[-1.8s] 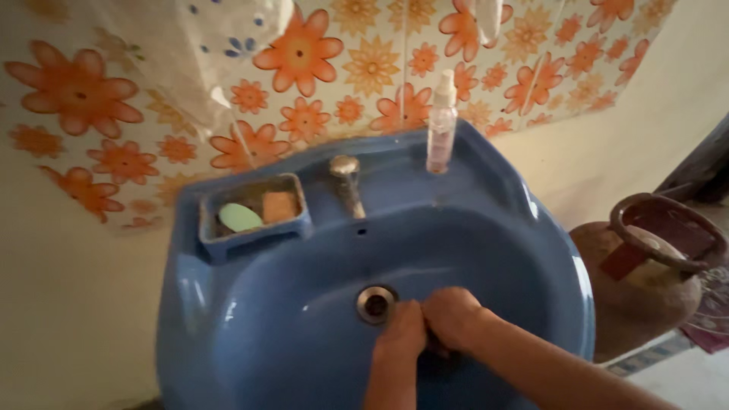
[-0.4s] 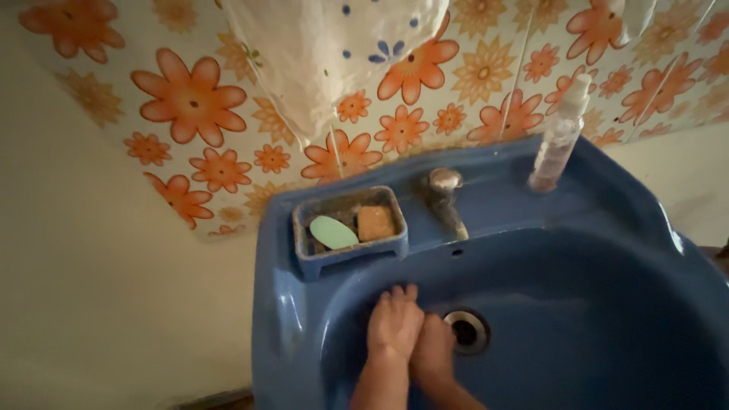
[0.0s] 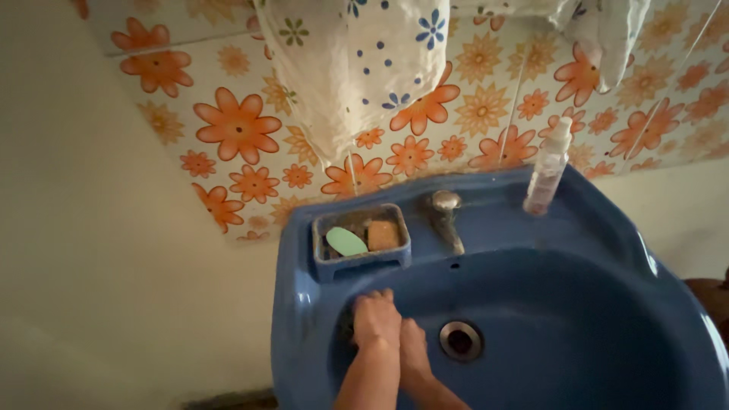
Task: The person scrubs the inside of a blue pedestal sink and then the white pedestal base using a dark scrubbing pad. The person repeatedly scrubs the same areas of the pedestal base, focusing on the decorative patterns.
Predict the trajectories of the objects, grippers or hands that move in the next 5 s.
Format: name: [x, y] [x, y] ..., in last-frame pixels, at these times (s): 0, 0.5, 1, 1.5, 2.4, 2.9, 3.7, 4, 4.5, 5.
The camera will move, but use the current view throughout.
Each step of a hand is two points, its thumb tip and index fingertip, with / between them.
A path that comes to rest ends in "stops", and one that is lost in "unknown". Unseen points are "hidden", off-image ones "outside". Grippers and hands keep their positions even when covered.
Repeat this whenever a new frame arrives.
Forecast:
dark scrubbing pad: [355, 326] [415, 332] [478, 338] [546, 346] [447, 350] [393, 353] outside outside [598, 356] [614, 328]
left hand: [373, 329]/[381, 315] [418, 409]/[409, 396] [535, 406]/[525, 394] [552, 322]/[543, 315] [419, 395]/[415, 394] [384, 333]/[383, 331] outside/[432, 395] outside [603, 348]/[579, 346] [633, 310]/[581, 311]
right hand: [376, 340]/[385, 337] [433, 409]/[434, 403] [543, 401]/[545, 398] [549, 332]/[552, 323] outside [387, 379]/[382, 365] outside outside [599, 340]/[586, 321] [627, 309]/[607, 291]

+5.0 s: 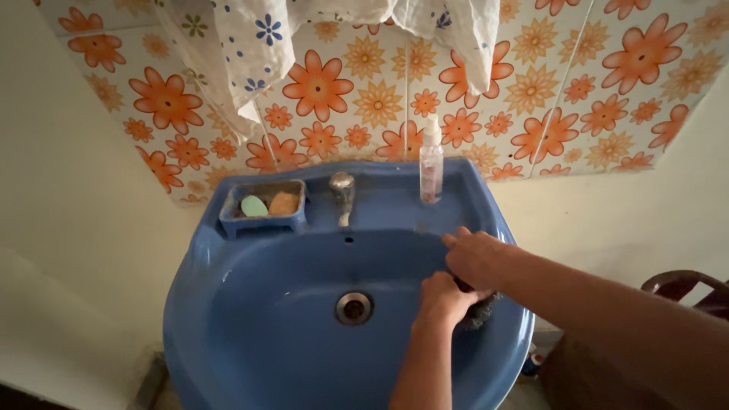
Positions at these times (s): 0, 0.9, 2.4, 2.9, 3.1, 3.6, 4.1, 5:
dark scrubbing pad: [474, 305] outside [234, 298] [228, 301] [230, 307] [249, 364] outside [474, 389]
left hand: [492, 292]/[460, 292] outside/[375, 376] [242, 265]/[248, 265] [236, 272]/[241, 265] [238, 279]/[244, 273] [248, 327]/[255, 326] outside/[295, 401] [475, 373]/[449, 361]
right hand: [480, 288]/[472, 273] outside [223, 292]/[240, 289] [225, 302]/[240, 297] [224, 306]/[236, 307] [226, 387]/[247, 369] outside [478, 370]/[474, 351]

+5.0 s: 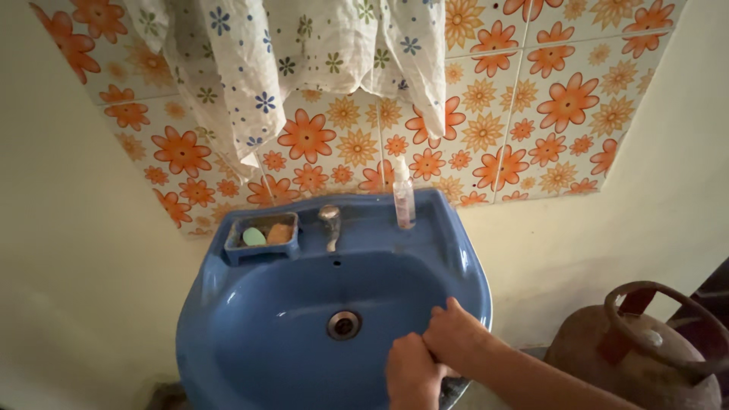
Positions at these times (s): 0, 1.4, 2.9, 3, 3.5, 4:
dark scrubbing pad: [449, 382] [450, 296] outside outside [204, 364] [201, 353]
left hand: [449, 368]/[428, 359] [443, 283]/[443, 291] outside/[293, 402] [266, 394]/[271, 384] [223, 335]/[223, 326] [218, 320]/[220, 315]
right hand: [452, 366]/[449, 350] [451, 293]/[448, 287] outside outside [226, 368]/[229, 356] [207, 345]/[221, 341]

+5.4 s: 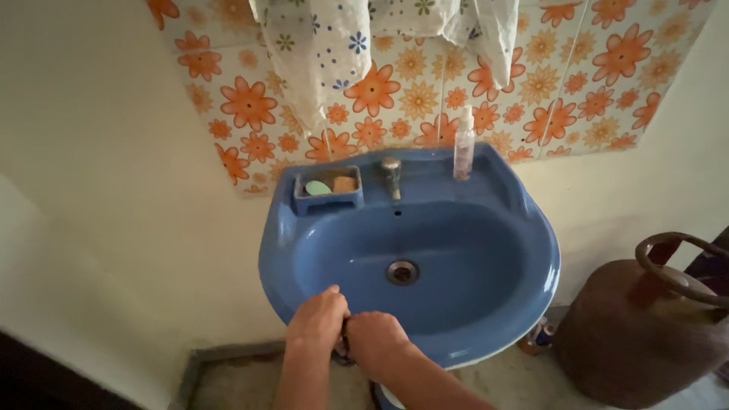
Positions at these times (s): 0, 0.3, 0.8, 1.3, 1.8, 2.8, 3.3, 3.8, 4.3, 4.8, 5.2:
dark scrubbing pad: [343, 344] [362, 349] [387, 343] [447, 345] [511, 294] [500, 214] [495, 207] [522, 233] [534, 278] [482, 348] [429, 369]
left hand: [336, 330]/[339, 323] [350, 344]/[353, 333] [375, 333]/[374, 326] [442, 337]/[431, 323] [503, 292]/[495, 283] [501, 230]/[491, 220] [500, 228]/[485, 213] [515, 250]/[510, 241] [524, 298]/[522, 298] [469, 342]/[468, 338] [412, 336]/[416, 338]
right hand: [359, 349]/[360, 342] [386, 363]/[382, 354] [408, 365]/[416, 355] [458, 358]/[462, 336] [514, 300]/[506, 276] [511, 234]/[486, 213] [504, 227]/[479, 204] [531, 259]/[506, 227] [538, 303]/[523, 273] [489, 348]/[484, 325] [430, 365]/[438, 350]

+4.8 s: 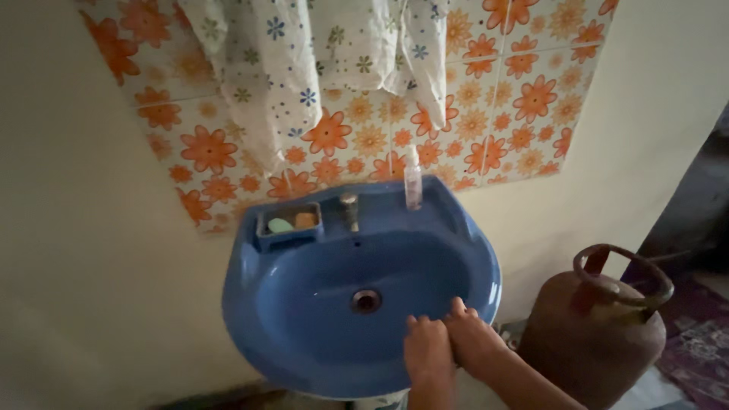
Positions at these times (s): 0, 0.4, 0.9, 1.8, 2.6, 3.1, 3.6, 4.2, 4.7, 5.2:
dark scrubbing pad: [452, 347] [409, 371] [347, 374] [266, 316] [261, 299] [282, 329] [328, 354] [390, 354] [458, 337] [478, 309]
left hand: [441, 344]/[440, 340] [392, 344]/[396, 346] [338, 344]/[338, 345] [269, 293]/[273, 293] [257, 277]/[262, 277] [270, 309]/[276, 309] [314, 338]/[317, 333] [387, 367]/[374, 338] [440, 319]/[438, 317] [475, 310]/[456, 294]
right hand: [458, 347]/[452, 328] [410, 367]/[416, 354] [347, 376]/[355, 364] [262, 322]/[283, 320] [247, 309]/[269, 302] [277, 341]/[291, 330] [334, 374]/[339, 345] [406, 356]/[399, 342] [462, 333]/[450, 309] [475, 294]/[469, 284]

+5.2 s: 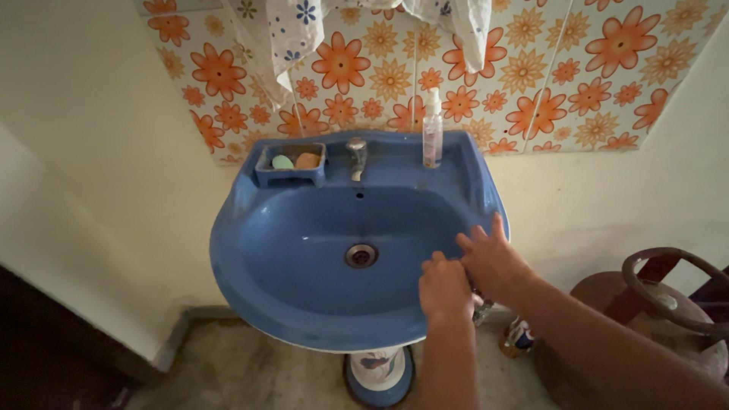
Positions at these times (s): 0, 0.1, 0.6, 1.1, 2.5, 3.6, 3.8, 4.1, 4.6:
dark scrubbing pad: [476, 298] [480, 300] [477, 303] [424, 340] [344, 304] [364, 364] [368, 349] [365, 316] [362, 304]
left hand: [473, 299]/[455, 276] [478, 299]/[457, 277] [461, 280]/[455, 269] [412, 309]/[414, 304] [337, 325]/[346, 300] [355, 365]/[356, 369] [359, 353]/[360, 348] [351, 323]/[351, 317] [355, 310]/[359, 301]
right hand: [475, 280]/[472, 268] [474, 278]/[474, 265] [472, 282]/[464, 258] [432, 322]/[434, 306] [349, 321]/[358, 302] [380, 354]/[371, 367] [376, 351]/[372, 345] [376, 320]/[367, 310] [374, 315]/[369, 301]

